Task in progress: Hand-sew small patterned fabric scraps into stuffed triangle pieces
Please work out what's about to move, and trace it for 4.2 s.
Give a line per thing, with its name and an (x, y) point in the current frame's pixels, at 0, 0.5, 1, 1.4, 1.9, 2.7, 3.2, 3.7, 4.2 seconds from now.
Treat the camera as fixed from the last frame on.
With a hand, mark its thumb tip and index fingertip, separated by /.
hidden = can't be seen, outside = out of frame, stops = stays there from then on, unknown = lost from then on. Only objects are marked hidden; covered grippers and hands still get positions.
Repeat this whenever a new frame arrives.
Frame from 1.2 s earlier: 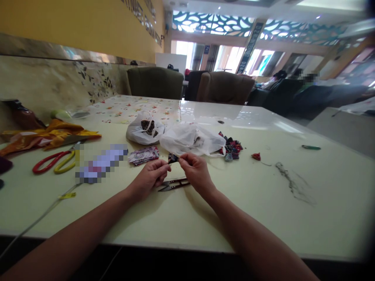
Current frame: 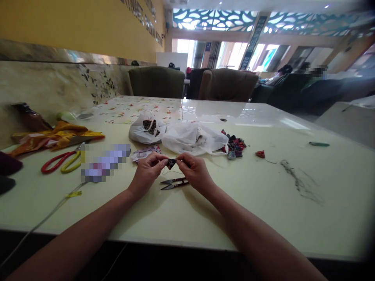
small dark patterned fabric triangle: (171, 163) (170, 164) (169, 164) (170, 164) (170, 165) (173, 166) (176, 171) (179, 174) (163, 158)
sewing needle with thread: (176, 161) (175, 161) (174, 161) (174, 162) (174, 163) (175, 162) (177, 164) (180, 162) (216, 146)
left hand: (168, 160)/(168, 161) (168, 161)/(168, 162) (167, 160)/(167, 162) (168, 161)/(167, 163) (169, 162)/(169, 165) (170, 164)/(173, 163) (174, 167)/(175, 169) (177, 172)/(178, 174) (162, 153)/(161, 155)
right hand: (177, 160)/(176, 164) (178, 160)/(175, 165) (176, 162)/(173, 165) (177, 163)/(173, 167) (177, 163)/(174, 169) (178, 161)/(177, 166) (177, 164)/(178, 166) (181, 158)/(183, 161) (221, 135)/(226, 138)

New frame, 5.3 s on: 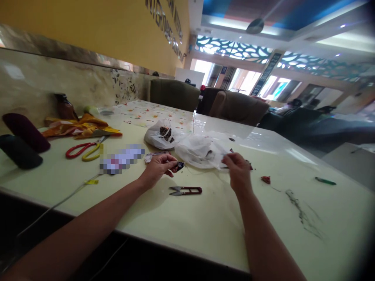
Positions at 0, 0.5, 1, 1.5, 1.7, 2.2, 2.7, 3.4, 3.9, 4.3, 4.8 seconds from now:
small dark patterned fabric triangle: (179, 166) (186, 175) (186, 176) (186, 177) (186, 177) (186, 179) (185, 182) (184, 176) (178, 167) (170, 158) (183, 166)
sewing needle with thread: (224, 158) (192, 170) (191, 172) (191, 173) (191, 173) (190, 174) (188, 175) (186, 170) (206, 162) (261, 155) (201, 163)
left hand: (179, 162)/(177, 164) (186, 172)/(185, 173) (185, 173)/(185, 174) (186, 173)/(184, 175) (186, 174)/(184, 174) (186, 175)/(185, 176) (186, 177)/(185, 177) (186, 171)/(183, 174) (176, 163)/(175, 167) (167, 155)/(166, 158) (179, 165)/(180, 165)
right hand: (224, 156)/(226, 158) (191, 171)/(193, 175) (190, 172)/(192, 176) (190, 172)/(191, 176) (190, 173)/(191, 176) (190, 174)/(192, 178) (188, 175)/(191, 179) (188, 172)/(184, 172) (206, 162)/(205, 168) (266, 150)/(264, 154) (203, 163)/(203, 163)

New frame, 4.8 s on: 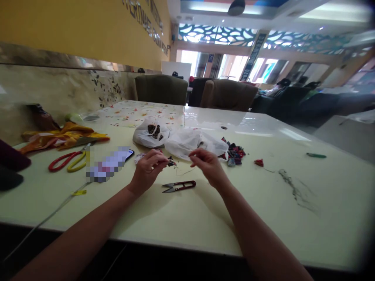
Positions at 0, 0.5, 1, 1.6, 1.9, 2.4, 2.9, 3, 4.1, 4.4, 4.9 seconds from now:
small dark patterned fabric triangle: (171, 162) (176, 172) (175, 173) (165, 160) (150, 155) (171, 165) (176, 167) (175, 168) (173, 166) stops
sewing needle with thread: (189, 157) (178, 169) (178, 168) (199, 150) (240, 144) (185, 157) (180, 164) stops
left hand: (167, 163)/(168, 163) (173, 170)/(174, 171) (174, 170)/(174, 171) (164, 158)/(162, 159) (150, 150)/(150, 153) (168, 162)/(167, 164) (173, 166)/(172, 164) stops
right hand: (191, 157)/(191, 157) (179, 171)/(176, 172) (181, 170)/(178, 170) (201, 150)/(199, 150) (242, 141)/(241, 143) (187, 158)/(186, 159) (180, 164)/(181, 167) (178, 165)/(180, 169) (179, 165)/(175, 169) stops

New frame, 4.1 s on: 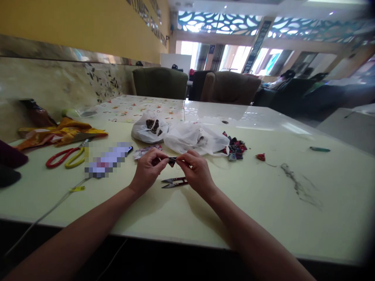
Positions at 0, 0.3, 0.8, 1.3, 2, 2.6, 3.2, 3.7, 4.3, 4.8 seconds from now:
small dark patterned fabric triangle: (172, 162) (172, 162) (173, 160) (174, 165) (173, 167) (173, 162) (170, 164) hidden hidden (165, 155)
sewing needle with thread: (176, 160) (177, 160) (177, 159) (178, 162) (176, 164) (177, 162) hidden hidden hidden (191, 152)
left hand: (169, 159)/(167, 160) (169, 160)/(169, 161) (170, 160)/(169, 161) (172, 163)/(171, 165) (172, 164)/(170, 165) (171, 160)/(168, 163) (172, 164)/(170, 169) (173, 166)/(172, 171) (171, 163)/(167, 168) (162, 152)/(161, 154)
right hand: (178, 160)/(174, 164) (178, 161)/(175, 166) (178, 160)/(175, 165) (179, 162)/(177, 167) (177, 164)/(178, 168) (179, 162)/(180, 168) (173, 163)/(170, 167) (167, 166)/(166, 167) (170, 163)/(167, 168) (188, 153)/(188, 158)

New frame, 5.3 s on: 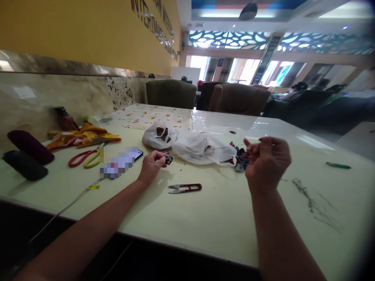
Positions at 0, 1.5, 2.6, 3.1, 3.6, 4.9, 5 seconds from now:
small dark patterned fabric triangle: (168, 160) (176, 162) (163, 165) (165, 160) (166, 161) (172, 167) (172, 167)
dark red thread snips: (185, 188) (185, 188) (181, 188) (180, 184) (187, 169) stops
left hand: (167, 157)/(165, 158) (176, 162)/(175, 160) (168, 159)/(167, 160) (164, 155)/(165, 155) (165, 160)/(166, 157) (171, 164)/(177, 159) (171, 164)/(177, 159)
right hand: (265, 137)/(263, 142) (183, 170)/(181, 165) (182, 183)/(182, 183) (185, 184)/(185, 187) (187, 170)/(184, 172) (182, 170)/(180, 165) (182, 170)/(180, 165)

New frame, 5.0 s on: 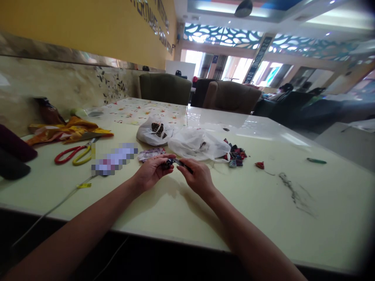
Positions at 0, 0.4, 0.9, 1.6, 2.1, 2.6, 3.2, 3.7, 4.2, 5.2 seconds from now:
small dark patterned fabric triangle: (169, 163) (169, 164) (171, 167) (174, 167) (175, 168) (175, 168) (175, 167) stops
dark red thread snips: (184, 165) (185, 164) (183, 165) (185, 165) (185, 166) (185, 166) (189, 162) (179, 179) stops
left hand: (167, 160)/(174, 156) (168, 160)/(174, 155) (176, 164)/(178, 154) (178, 165)/(179, 157) (178, 164)/(179, 158) (178, 165)/(180, 158) (177, 164)/(179, 157) (175, 162)/(175, 156) (178, 165)/(175, 164) (180, 166)/(176, 164)
right hand: (179, 167)/(177, 161) (180, 165)/(178, 162) (179, 167)/(183, 170) (179, 168)/(183, 169) (179, 168)/(183, 170) (180, 167)/(183, 170) (182, 163)/(186, 166) (180, 168)/(178, 159) (179, 165)/(182, 168) (177, 166)/(180, 167)

